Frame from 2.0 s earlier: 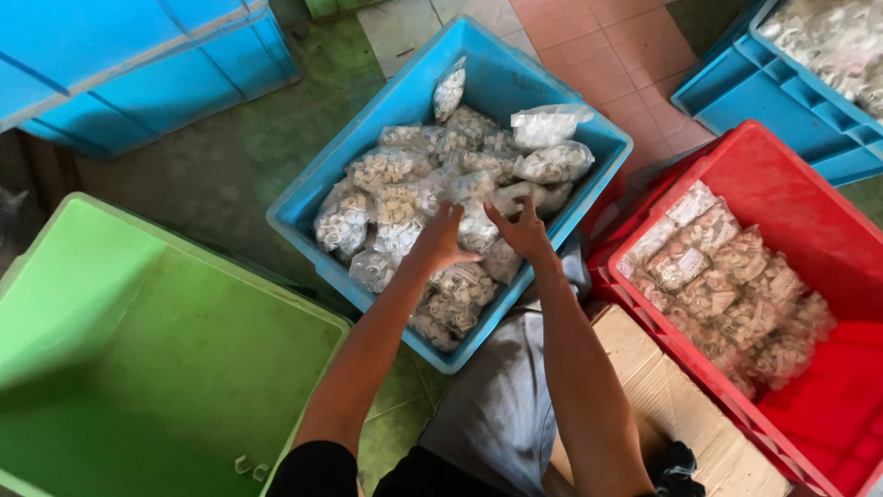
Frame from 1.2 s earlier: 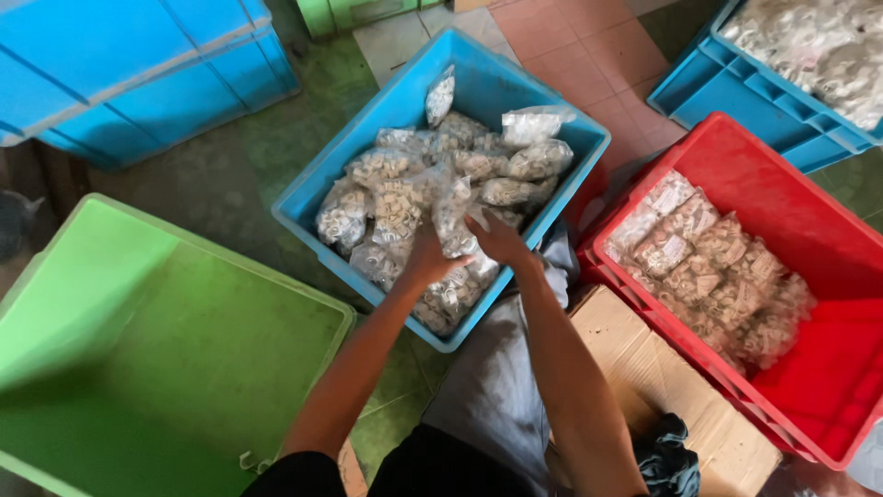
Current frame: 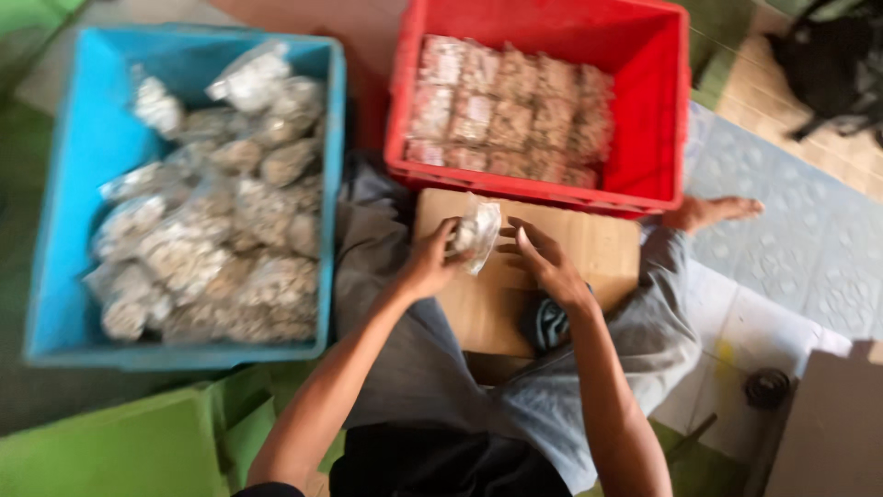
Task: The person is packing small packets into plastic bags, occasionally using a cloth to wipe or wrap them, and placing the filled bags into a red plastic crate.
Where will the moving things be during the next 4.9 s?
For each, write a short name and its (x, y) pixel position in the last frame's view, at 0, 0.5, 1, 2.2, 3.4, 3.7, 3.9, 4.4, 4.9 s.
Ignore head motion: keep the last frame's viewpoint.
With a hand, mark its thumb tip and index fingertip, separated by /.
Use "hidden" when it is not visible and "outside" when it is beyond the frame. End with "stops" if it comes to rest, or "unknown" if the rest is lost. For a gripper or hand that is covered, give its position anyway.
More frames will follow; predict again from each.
clear plastic bag of small white pieces: (476, 236) (482, 249) (486, 265) (494, 262) (496, 257) (491, 267) (493, 258) stops
dark blue cloth: (550, 320) (548, 278) (511, 251) (499, 298) (497, 297) (522, 253) (516, 255) (509, 288) (504, 295)
left hand: (472, 256)/(466, 217) (474, 252)/(480, 211) (486, 286)/(493, 232) (472, 300)/(491, 232) (466, 265)/(491, 234) (475, 301)/(497, 232) (500, 298)/(495, 228) (483, 279)/(498, 234) (483, 281)/(497, 229)
right hand: (517, 229)/(508, 219) (538, 303)/(545, 252) (509, 256)/(512, 237) (506, 302)/(510, 286) (474, 298)/(491, 291) (524, 242)/(536, 236) (520, 237)/(525, 236) (509, 275)/(517, 269) (500, 279)/(512, 276)

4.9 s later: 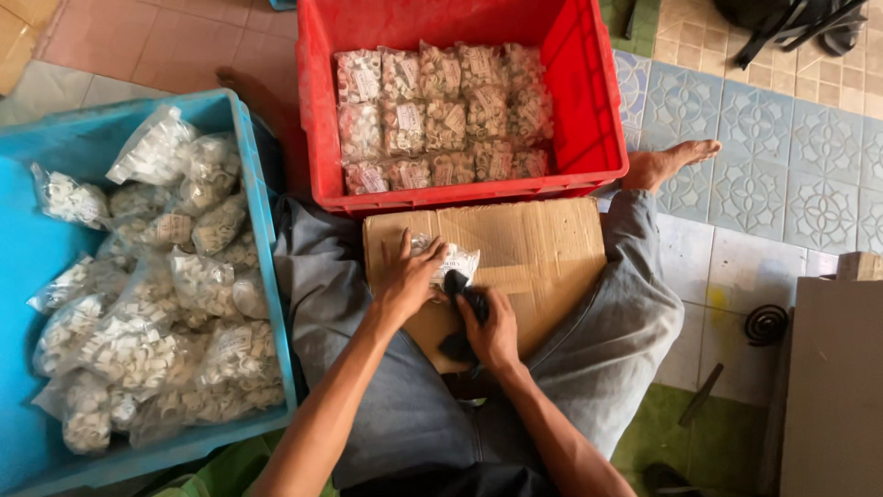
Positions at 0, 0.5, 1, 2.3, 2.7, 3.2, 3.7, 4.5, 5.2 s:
dark blue cloth: (465, 315) (463, 316) (475, 278) (477, 259) (472, 292) (489, 306) (486, 266) (485, 258) (481, 277)
left hand: (445, 302)/(447, 245) (439, 297)/(445, 247) (435, 304)/(451, 253) (454, 313)/(452, 248) (451, 310)/(452, 248) (431, 280)/(443, 238) (427, 305)/(454, 265) (459, 295)/(463, 254) (444, 305)/(470, 254)
right hand: (458, 298)/(469, 292) (451, 306)/(466, 305) (461, 261)/(475, 260) (468, 233)/(475, 229) (466, 276)/(471, 280) (468, 293)/(479, 290) (477, 229)/(482, 232) (471, 232)/(480, 231) (471, 250)/(482, 253)

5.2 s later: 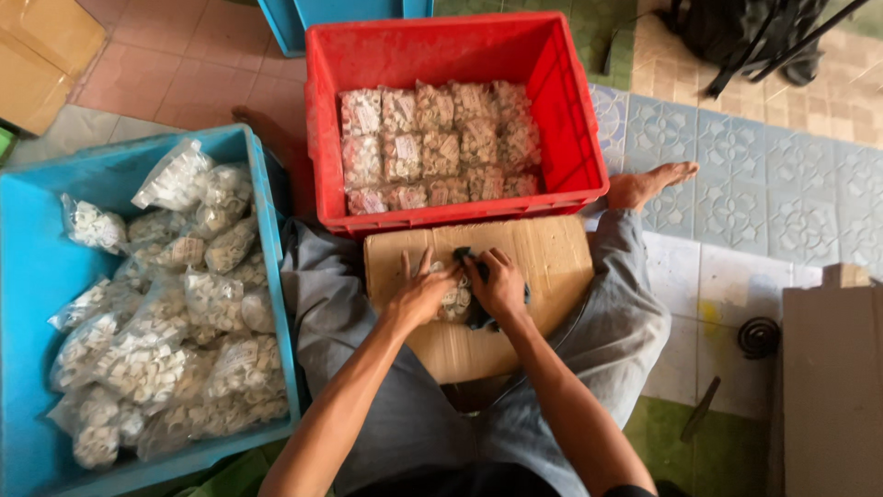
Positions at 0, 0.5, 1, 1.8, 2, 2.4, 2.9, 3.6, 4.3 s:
clear plastic bag of small white pieces: (454, 295) (452, 268) (449, 274) (453, 277) (448, 289) (444, 292) (450, 297) (457, 276) (453, 292)
dark blue cloth: (476, 287) (487, 282) (464, 257) (466, 294) (467, 280) (474, 294) (480, 286) (496, 321) (462, 292)
left hand: (442, 317)/(466, 267) (428, 310)/(440, 251) (440, 303)/(436, 243) (455, 318)/(448, 251) (438, 317)/(449, 252) (426, 306)/(437, 248) (452, 330)/(452, 278) (435, 300)/(439, 264) (445, 312)/(432, 291)
right hand: (465, 262)/(476, 264) (506, 252)/(515, 254) (455, 276)/(465, 253) (462, 316)/(468, 288) (465, 278)/(470, 255) (464, 283)/(468, 272) (456, 264)/(456, 255) (473, 303)/(484, 275) (447, 309)/(454, 284)

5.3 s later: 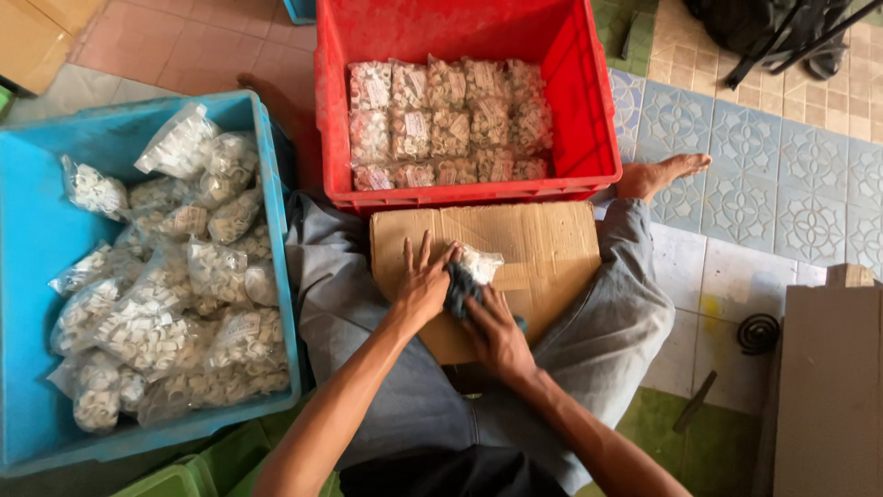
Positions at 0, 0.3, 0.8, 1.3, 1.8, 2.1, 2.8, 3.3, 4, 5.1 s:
clear plastic bag of small white pieces: (473, 269) (464, 272) (457, 283) (460, 267) (463, 261) (455, 283) (458, 280) (461, 277) (467, 269) (464, 267)
dark blue cloth: (466, 293) (492, 255) (470, 257) (462, 276) (461, 278) (456, 239) (480, 237) (493, 269) (481, 295) (478, 274)
left hand: (439, 308)/(456, 252) (467, 308)/(442, 247) (450, 314)/(453, 248) (446, 315)/(454, 242) (456, 318)/(454, 245) (458, 323)/(450, 253) (436, 286)/(442, 255) (460, 301)/(445, 246) (442, 273)/(449, 250) (441, 266)/(442, 251)
right hand: (469, 315)/(468, 288) (488, 253)/(497, 235) (473, 261)/(477, 236) (473, 276)/(476, 250) (465, 306)/(466, 282) (461, 236)/(460, 222) (503, 198)/(491, 211) (511, 276)/(501, 238) (476, 311)/(478, 290) (475, 292)/(472, 281)

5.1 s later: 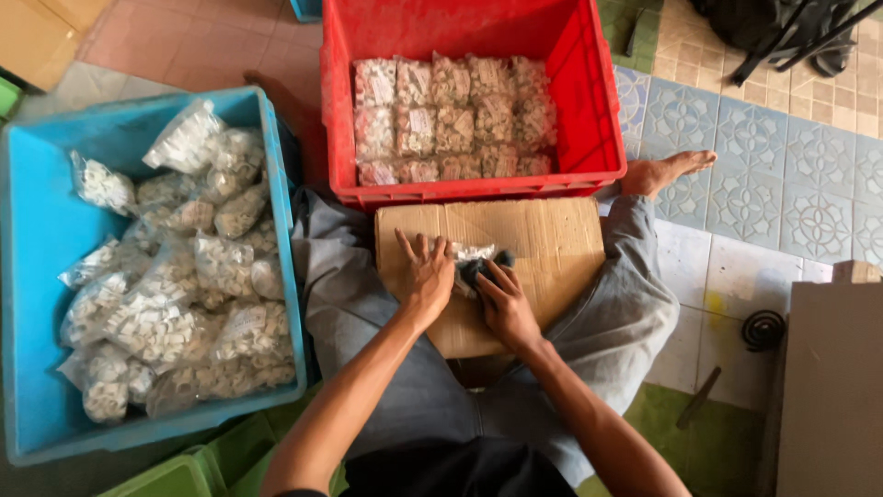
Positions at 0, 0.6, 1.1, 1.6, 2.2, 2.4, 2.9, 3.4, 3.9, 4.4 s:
dark blue cloth: (483, 271) (506, 266) (487, 238) (485, 250) (484, 258) (478, 242) (508, 266) (479, 285) (481, 279) (479, 251)
left hand: (446, 263)/(448, 248) (463, 304)/(465, 244) (459, 304)/(470, 245) (457, 307)/(470, 242) (453, 310)/(469, 245) (454, 302)/(465, 243) (458, 284)/(463, 245) (451, 272)/(467, 250) (454, 282)/(465, 250) (452, 272)/(467, 250)
right hand: (481, 288)/(477, 278) (499, 256)/(507, 236) (488, 229)/(492, 220) (485, 238)/(492, 223) (486, 243)/(487, 226) (480, 240)/(478, 225) (509, 253)/(516, 237) (472, 306)/(473, 288) (477, 285)/(479, 269) (476, 227)/(478, 214)

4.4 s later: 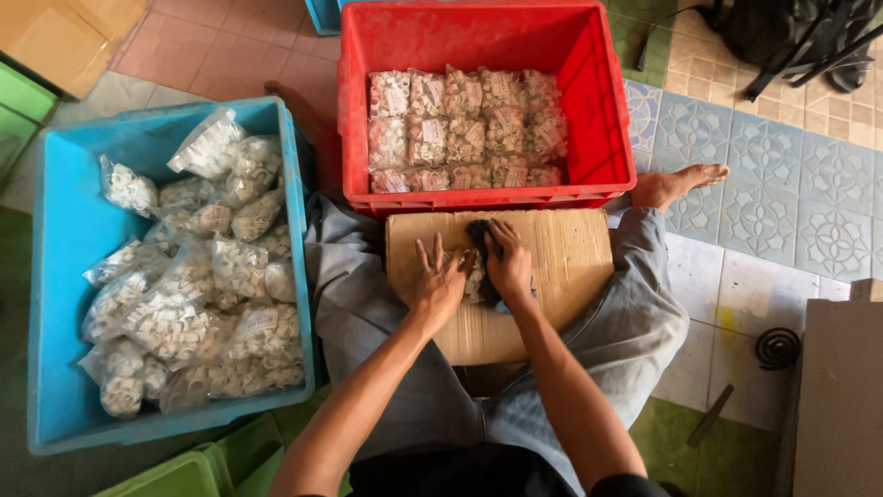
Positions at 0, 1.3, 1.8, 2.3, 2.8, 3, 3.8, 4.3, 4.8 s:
dark blue cloth: (487, 258) (507, 265) (492, 285) (484, 298) (482, 303) (510, 310) (519, 300) (499, 285) (498, 286)
left hand: (460, 278)/(475, 256) (479, 324)/(479, 254) (461, 311)/(470, 250) (464, 310)/(470, 247) (459, 313)/(471, 248) (458, 305)/(473, 251) (470, 274)/(479, 243) (466, 272)/(472, 250) (461, 279)/(463, 259)
right hand: (484, 234)/(487, 222) (502, 247)/(508, 229) (493, 274)/(491, 247) (487, 290)/(486, 271) (473, 312)/(479, 286) (510, 289)/(518, 269) (522, 257)/(523, 245) (516, 249)/(508, 247) (508, 254)/(504, 247)

